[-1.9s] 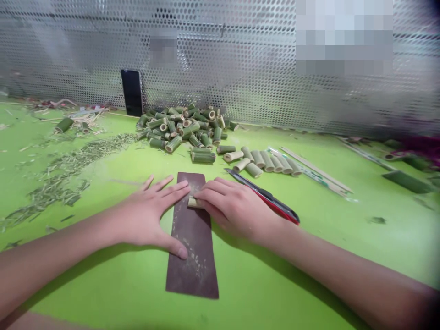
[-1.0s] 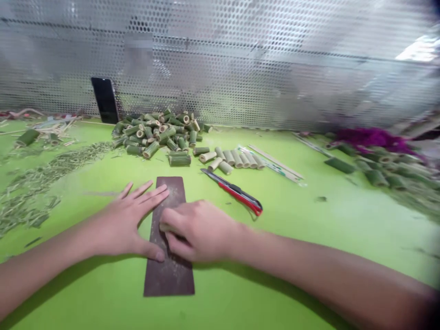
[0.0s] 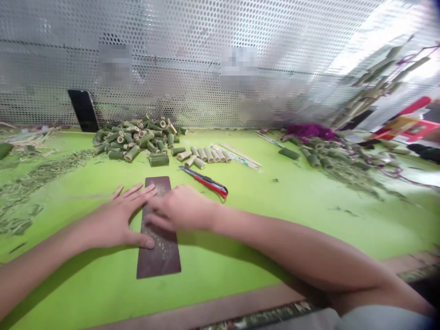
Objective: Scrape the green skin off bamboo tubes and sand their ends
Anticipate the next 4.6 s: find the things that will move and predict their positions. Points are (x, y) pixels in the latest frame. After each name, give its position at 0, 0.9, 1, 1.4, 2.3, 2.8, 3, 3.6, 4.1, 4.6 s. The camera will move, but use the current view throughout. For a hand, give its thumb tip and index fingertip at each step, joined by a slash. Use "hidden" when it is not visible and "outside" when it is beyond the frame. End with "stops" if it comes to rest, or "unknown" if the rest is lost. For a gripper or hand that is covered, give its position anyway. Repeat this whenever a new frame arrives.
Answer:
partly scraped short bamboo tube: (154, 211) (168, 194) (161, 211) (159, 213) (160, 196) (157, 199) (157, 199) (161, 190) (163, 193) (159, 189)
brown sandpaper strip: (158, 226) (158, 226) (158, 226) (158, 226) (158, 226) (158, 226) (158, 226) (139, 202) (128, 200) (124, 200)
left hand: (156, 243)/(155, 189) (159, 252)/(157, 191) (158, 251)/(157, 191) (150, 242)/(152, 188) (150, 244)/(152, 188) (152, 245)/(153, 187) (149, 242)/(152, 189) (147, 217)/(152, 197) (141, 210)/(143, 210) (141, 207)/(145, 191)
right hand: (147, 215)/(159, 213) (160, 203)/(167, 204) (158, 208)/(161, 204) (155, 217)/(157, 212) (151, 217)/(159, 214) (151, 207)/(147, 199) (151, 199)/(147, 197) (153, 197)/(148, 182) (155, 183)/(152, 184) (154, 203)/(151, 179)

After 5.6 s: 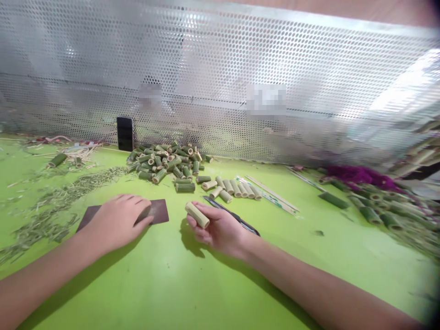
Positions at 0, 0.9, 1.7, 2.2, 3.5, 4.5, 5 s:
partly scraped short bamboo tube: (197, 215) (186, 238) (187, 233) (185, 230) (182, 231) (185, 236) (184, 248)
brown sandpaper strip: (124, 216) (168, 264) stops
left hand: (153, 217)/(150, 210) (179, 223)/(169, 245) (182, 229)/(179, 242) (178, 224)/(172, 242) (177, 227)/(175, 230) (175, 232)/(176, 230) (176, 235)/(182, 237)
right hand: (192, 204)/(191, 212) (182, 220)/(176, 231) (185, 218)/(181, 227) (184, 219)/(178, 227) (175, 235)/(176, 228) (177, 243)/(177, 238) (177, 244)/(175, 246)

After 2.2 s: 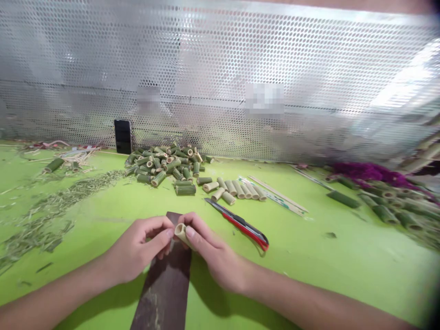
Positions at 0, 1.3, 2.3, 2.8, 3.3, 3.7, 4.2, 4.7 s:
partly scraped short bamboo tube: (185, 237) (182, 237) (184, 242) (184, 257) (182, 259) (181, 259) (179, 266) (182, 249)
left hand: (177, 230)/(171, 249) (176, 233)/(174, 236) (174, 238)/(175, 237) (175, 243)/(182, 245) (176, 246)/(181, 247) (174, 244)/(175, 248) (170, 245)/(167, 256) (167, 241)/(164, 252)
right hand: (183, 224)/(178, 233) (174, 242)/(175, 233) (176, 251)/(176, 245) (176, 253)/(175, 254) (175, 257)/(171, 257) (173, 258)/(170, 258) (169, 267)/(168, 264) (176, 249)/(171, 249)

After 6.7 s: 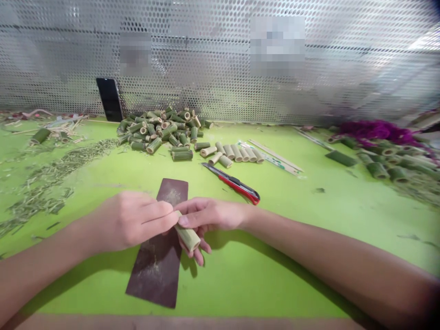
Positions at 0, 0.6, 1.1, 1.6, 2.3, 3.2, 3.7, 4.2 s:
partly scraped short bamboo tube: (186, 231) (180, 210) (178, 214) (177, 216) (175, 211) (176, 199) (193, 173) (187, 187)
left hand: (167, 220)/(178, 218) (164, 206)/(165, 206) (172, 207)/(177, 200) (170, 202)/(170, 208) (171, 205)/(166, 207) (176, 196)/(166, 204) (144, 163)/(137, 172) (102, 142)/(98, 145)
right hand: (179, 221)/(173, 234) (174, 203)/(169, 208) (171, 209)/(167, 209) (171, 212)/(168, 211) (164, 219)/(166, 211) (170, 202)/(170, 195) (189, 168)/(189, 169) (186, 185)/(178, 177)

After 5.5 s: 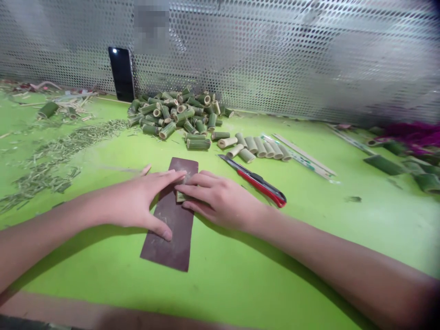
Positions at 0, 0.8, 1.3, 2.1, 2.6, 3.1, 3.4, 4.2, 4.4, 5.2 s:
partly scraped short bamboo tube: (185, 196) (175, 224) (180, 202) (199, 173) (192, 184) (192, 186) (193, 186) (191, 190) stops
brown sandpaper strip: (173, 212) (173, 212) (173, 212) (145, 208) (115, 207) (84, 207) (89, 181) (91, 180) (93, 177) (64, 156)
left hand: (172, 236)/(180, 171) (169, 245)/(180, 171) (169, 247)/(180, 171) (130, 228)/(161, 168) unknown
right hand: (183, 202)/(173, 193) (177, 214)/(175, 213) (173, 214)/(173, 212) (195, 180)/(188, 170) (185, 189)/(179, 181) (185, 188)/(179, 181) (186, 189)/(181, 184) (184, 191)/(179, 187) stops

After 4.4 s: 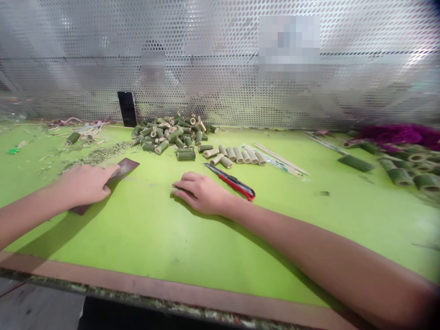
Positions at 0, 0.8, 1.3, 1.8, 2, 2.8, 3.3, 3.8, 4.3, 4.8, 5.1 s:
partly scraped short bamboo tube: (179, 191) (178, 192) (179, 191) (178, 191) (177, 194) (190, 186) (194, 183) (178, 198) (179, 200) (180, 200) (181, 195)
brown sandpaper strip: (106, 184) (87, 169) (95, 170) (122, 180) (108, 172) (109, 180) stops
red and black utility knife: (232, 181) (232, 181) (232, 181) (232, 181) (232, 181) (232, 181) (231, 179) (222, 177) (203, 185) (203, 186) (204, 181)
left hand: (107, 182)/(117, 167) (98, 149)/(89, 154) (102, 153)/(92, 160) (133, 175)/(119, 187) (127, 168)/(109, 177) (181, 197)/(175, 176) (201, 192)/(195, 183) (183, 212)/(185, 186) (187, 215)/(186, 190) (188, 212)/(185, 191) (184, 208)/(187, 184)
right hand: (174, 192)/(172, 191) (174, 193)/(171, 191) (175, 193)/(171, 190) (175, 194)/(172, 190) (174, 195)/(171, 191) (201, 155)/(202, 159) (218, 176)/(229, 179) (215, 180)/(217, 177) (195, 189)/(194, 187) (195, 190)/(194, 190) (198, 185)/(196, 185)

